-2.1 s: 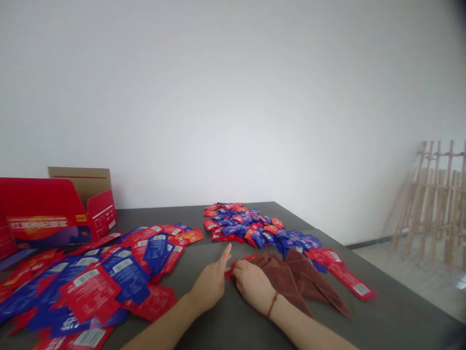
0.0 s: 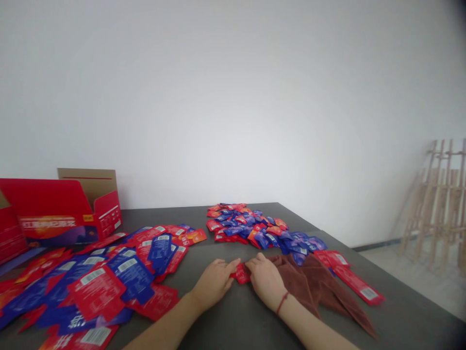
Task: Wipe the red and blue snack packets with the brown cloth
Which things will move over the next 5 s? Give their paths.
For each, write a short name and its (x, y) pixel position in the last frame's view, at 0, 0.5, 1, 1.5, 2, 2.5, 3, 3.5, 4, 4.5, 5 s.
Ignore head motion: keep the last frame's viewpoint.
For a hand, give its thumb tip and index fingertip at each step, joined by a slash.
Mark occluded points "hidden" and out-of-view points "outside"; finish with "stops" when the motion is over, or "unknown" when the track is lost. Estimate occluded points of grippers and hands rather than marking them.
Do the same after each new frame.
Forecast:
brown cloth: (309, 283) (319, 284) (306, 282) (299, 281) (307, 280) (315, 283) (297, 279) (307, 284) (322, 286) (305, 282) (310, 281)
red snack packet: (242, 274) (247, 272) (240, 273) (234, 274) (242, 274) (245, 274) (233, 274) (238, 275) (248, 272) (237, 274) (239, 274)
left hand: (229, 279)/(241, 262) (230, 279)/(242, 262) (229, 279)/(241, 261) (228, 268)/(236, 254) (227, 276)/(241, 260) (227, 278)/(240, 261) (225, 277)/(239, 258) (228, 277)/(241, 263) (231, 277)/(240, 264) (230, 277)/(238, 263) (229, 279)/(238, 260)
right hand: (252, 271)/(248, 273) (261, 270)/(255, 271) (255, 280)/(244, 281) (245, 280)/(235, 280) (252, 272)/(247, 276) (255, 263)/(249, 266) (239, 277)/(235, 284) (249, 275)/(241, 281) (266, 266)/(261, 271) (249, 271)/(243, 276) (252, 268)/(245, 273)

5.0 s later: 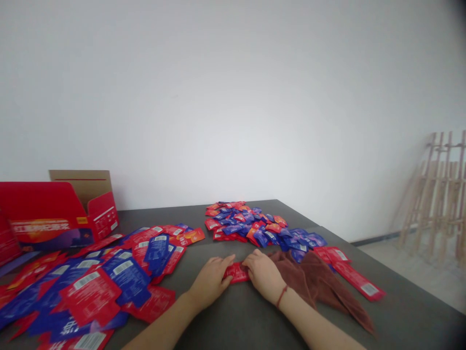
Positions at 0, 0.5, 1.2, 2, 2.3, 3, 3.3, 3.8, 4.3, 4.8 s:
brown cloth: (309, 278) (308, 278) (303, 278) (296, 274) (302, 274) (301, 274) (292, 274) (294, 274) (301, 274) (314, 277)
red snack packet: (237, 273) (239, 273) (233, 274) (227, 276) (235, 274) (236, 274) (224, 275) (227, 276) (234, 273) (243, 270)
left hand: (228, 278)/(237, 258) (229, 280)/(235, 258) (230, 283)/(232, 249) (230, 283)/(231, 247) (231, 284)/(231, 248) (230, 285)/(232, 249) (229, 284)/(234, 247) (229, 283)/(235, 251) stops
right hand: (250, 267)/(243, 272) (254, 268)/(247, 273) (245, 270)/(239, 271) (239, 276)/(233, 277) (249, 273)/(243, 276) (251, 272)/(246, 277) (234, 279)/(230, 282) (233, 278)/(232, 283) (244, 265)/(237, 269) (255, 256)/(247, 257)

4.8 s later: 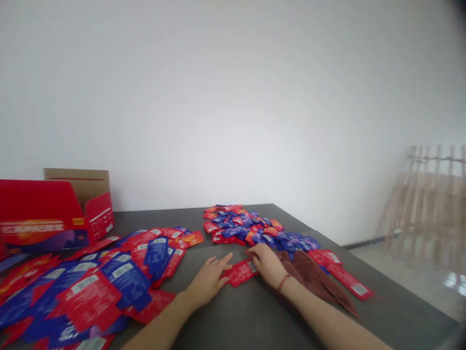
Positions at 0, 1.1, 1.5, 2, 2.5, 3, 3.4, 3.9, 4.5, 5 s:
brown cloth: (309, 277) (285, 272) (295, 278) (306, 278) (302, 277) (296, 280) (305, 279) (297, 276) (291, 274) (292, 274)
red snack packet: (241, 272) (223, 274) (230, 271) (236, 270) (235, 272) (229, 275) (236, 272) (233, 273) (229, 274) (226, 275)
left hand: (225, 279)/(234, 255) (218, 272)/(228, 252) (219, 270)/(230, 255) (224, 276)/(231, 253) (229, 282)/(233, 256) (232, 283)/(233, 254) (230, 284)/(232, 253) stops
right hand: (253, 259)/(245, 259) (230, 272)/(229, 272) (236, 279)/(233, 274) (251, 271)/(243, 264) (248, 266)/(242, 266) (234, 272)/(232, 275) (249, 265)/(244, 269) (246, 272)/(241, 276) (240, 275)/(236, 281) (235, 279)/(226, 281)

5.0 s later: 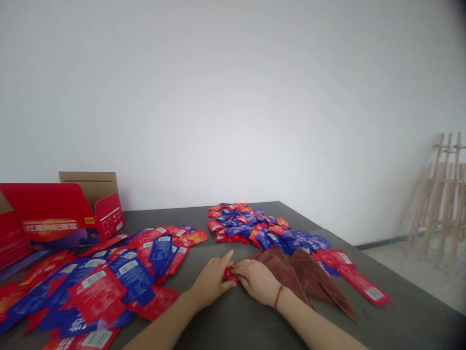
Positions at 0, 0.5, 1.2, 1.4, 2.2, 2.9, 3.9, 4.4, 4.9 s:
brown cloth: (299, 276) (302, 277) (301, 275) (297, 274) (306, 274) (297, 275) (310, 276) stops
red snack packet: (230, 274) (233, 274) (231, 274) (229, 273) (238, 274) (235, 277) (233, 275) (151, 242) (157, 243)
left hand: (232, 285)/(235, 252) (233, 285)/(234, 251) (234, 285)/(235, 253) (234, 286)/(235, 253) (229, 286)/(235, 254) (228, 269)/(234, 256) (213, 268)/(224, 268) (132, 240)/(141, 239) (164, 244)/(162, 248)
right hand: (238, 279)/(229, 280) (244, 272)/(237, 275) (241, 275)/(232, 276) (239, 282)/(229, 283) (258, 277)/(246, 263) (245, 267)/(235, 260) (260, 266)/(254, 270) stops

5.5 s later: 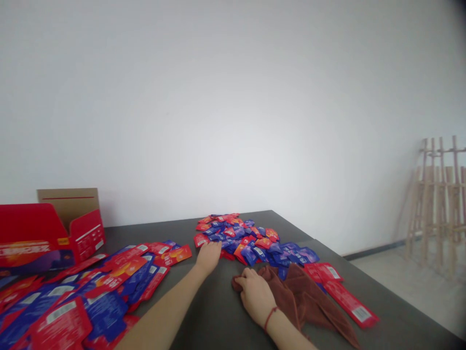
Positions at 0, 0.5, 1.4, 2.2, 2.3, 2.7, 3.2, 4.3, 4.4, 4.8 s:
brown cloth: (295, 297) (299, 296) (294, 297) (294, 296) (294, 294) (294, 295) (294, 294) (281, 291) (285, 292) (277, 293)
blue snack packet: hidden (225, 273) (225, 290) (225, 280) (224, 279) (225, 287) (226, 287) (217, 290) stops
left hand: (217, 250)/(223, 245) (210, 273)/(219, 273) (219, 275)/(222, 263) (208, 290)/(217, 286) (209, 291)/(218, 287) (212, 290)/(213, 289) (216, 286)/(221, 275) (207, 301)/(218, 270) (206, 302)/(219, 271) (205, 302)/(222, 271)
right hand: (247, 290)/(238, 291) (251, 282)/(242, 275) (244, 287)/(234, 277) (244, 277)/(235, 262) (243, 280)/(234, 268) (244, 289)/(235, 279) (243, 287)/(234, 281) (227, 291)/(221, 290) (226, 289)/(223, 290) (217, 293)/(214, 291)

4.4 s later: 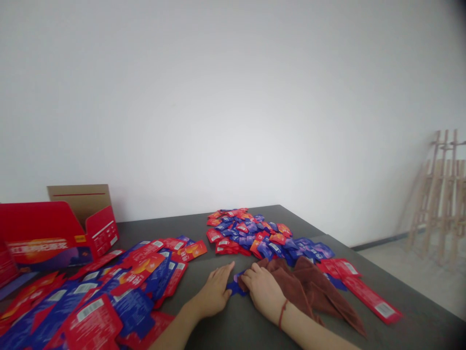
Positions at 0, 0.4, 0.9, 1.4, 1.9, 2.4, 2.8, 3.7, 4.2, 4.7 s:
brown cloth: (304, 287) (296, 287) (308, 288) (320, 290) (323, 291) (316, 294) (304, 290) (298, 295) (307, 297) (311, 294)
blue snack packet: (237, 284) (238, 284) (241, 283) (253, 280) (259, 281) (248, 285) (238, 287) (244, 276) (243, 283) (243, 288)
left hand: (226, 295)/(235, 266) (225, 296)/(239, 266) (230, 291)/(240, 265) (233, 292)/(242, 270) (244, 302)/(255, 296) (238, 288)/(241, 275) (234, 284)/(239, 272) stops
right hand: (245, 284)/(241, 285) (236, 287)/(232, 285) (248, 279)/(243, 278) (262, 278)/(256, 276) (274, 273)/(267, 272) (267, 277)/(261, 274) (249, 290)/(243, 287) (244, 296)/(236, 291) (251, 298)/(243, 293) (258, 283)/(251, 281)

